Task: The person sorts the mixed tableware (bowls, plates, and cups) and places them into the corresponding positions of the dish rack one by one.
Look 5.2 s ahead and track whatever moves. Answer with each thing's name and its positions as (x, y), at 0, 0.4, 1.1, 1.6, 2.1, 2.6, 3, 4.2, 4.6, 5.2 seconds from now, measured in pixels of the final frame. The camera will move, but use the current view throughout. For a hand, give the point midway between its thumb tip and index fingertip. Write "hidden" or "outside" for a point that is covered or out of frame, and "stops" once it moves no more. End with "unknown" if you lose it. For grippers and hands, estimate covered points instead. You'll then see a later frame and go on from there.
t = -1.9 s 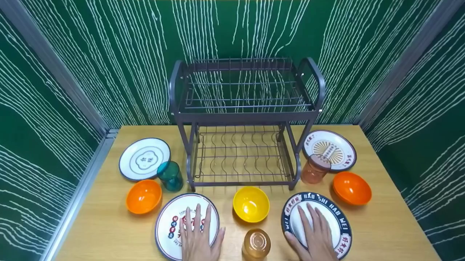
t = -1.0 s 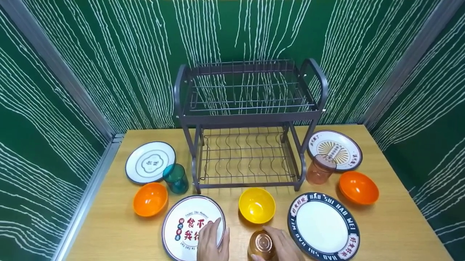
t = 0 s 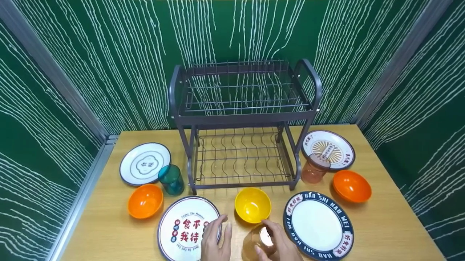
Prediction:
amber translucent cup: (259, 242) (253, 237) (252, 233) (251, 223) (246, 204) (232, 182) (222, 168) (212, 158) stops
left hand: (237, 219) (259, 225) (264, 231) (265, 221) (257, 202) (244, 178) (234, 164) (221, 153) stops
right hand: (266, 231) (266, 224) (257, 221) (255, 215) (261, 206) (270, 203) (279, 201) (319, 189) stops

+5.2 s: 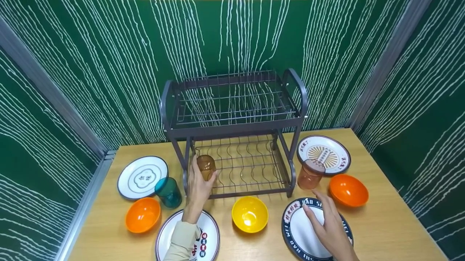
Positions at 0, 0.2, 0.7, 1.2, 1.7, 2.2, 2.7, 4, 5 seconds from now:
pink translucent cup: (311, 174) (311, 174) (311, 174) (311, 174) (311, 174) (309, 174) (309, 173) (315, 188) (292, 211)
left hand: (216, 162) (215, 162) (216, 161) (216, 168) (226, 179) (246, 197) (258, 206) (275, 209) (297, 209)
right hand: (317, 196) (317, 196) (319, 195) (327, 180) (325, 168) (320, 163) (316, 162) (320, 178) (294, 201)

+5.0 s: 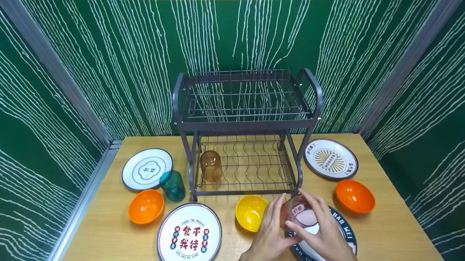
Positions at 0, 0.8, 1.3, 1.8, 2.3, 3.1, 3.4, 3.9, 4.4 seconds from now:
pink translucent cup: (299, 213) (292, 213) (284, 208) (277, 205) (269, 196) (259, 183) (255, 178) (251, 173) (249, 168)
left hand: (304, 212) (301, 212) (287, 204) (281, 196) (278, 189) (272, 177) (268, 173) (262, 167) (261, 162)
right hand: (301, 204) (303, 200) (304, 199) (292, 204) (285, 198) (292, 177) (304, 164) (310, 152) (307, 145)

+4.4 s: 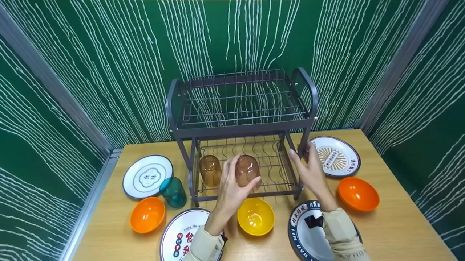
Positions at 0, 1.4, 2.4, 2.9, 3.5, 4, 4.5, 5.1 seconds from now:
left hand: (259, 165) (254, 160) (252, 160) (253, 158) (252, 160) (254, 169) (263, 183) (281, 202)
right hand: (305, 145) (304, 148) (305, 148) (305, 148) (307, 152) (315, 166) (326, 182) (357, 182)

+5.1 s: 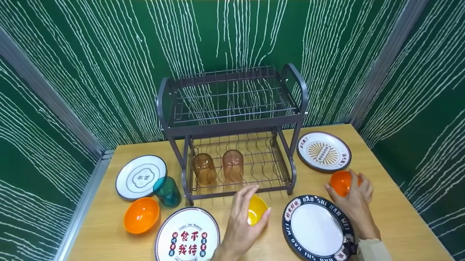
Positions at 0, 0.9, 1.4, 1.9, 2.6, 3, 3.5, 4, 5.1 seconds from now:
orange plastic bowl: (347, 186) (345, 185) (343, 186) (329, 192) (311, 199) (304, 199) (294, 194) (289, 190) (270, 162)
left hand: (273, 197) (296, 204) (303, 200) (308, 196) (309, 186) (309, 187) (303, 184) (299, 180) (280, 155)
right hand: (348, 175) (354, 179) (350, 180) (337, 185) (319, 191) (315, 191) (308, 188) (303, 186) (301, 172)

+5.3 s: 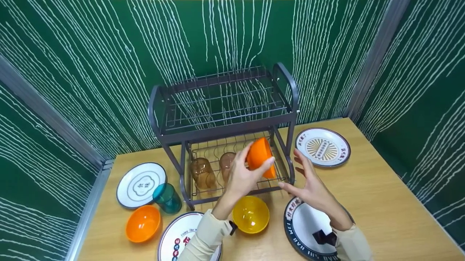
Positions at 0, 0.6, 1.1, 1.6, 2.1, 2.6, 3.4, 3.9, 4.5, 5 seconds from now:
orange plastic bowl: (261, 157) (256, 146) (259, 140) (263, 138) (263, 138) (263, 138) (263, 140) (263, 141) stops
left hand: (271, 150) (267, 139) (272, 132) (276, 126) (273, 126) (275, 128) (270, 131) (266, 130) (270, 125) (271, 119)
right hand: (297, 165) (297, 147) (295, 141) (293, 142) (293, 143) (294, 143) (293, 147) (297, 157) (286, 187) (277, 199)

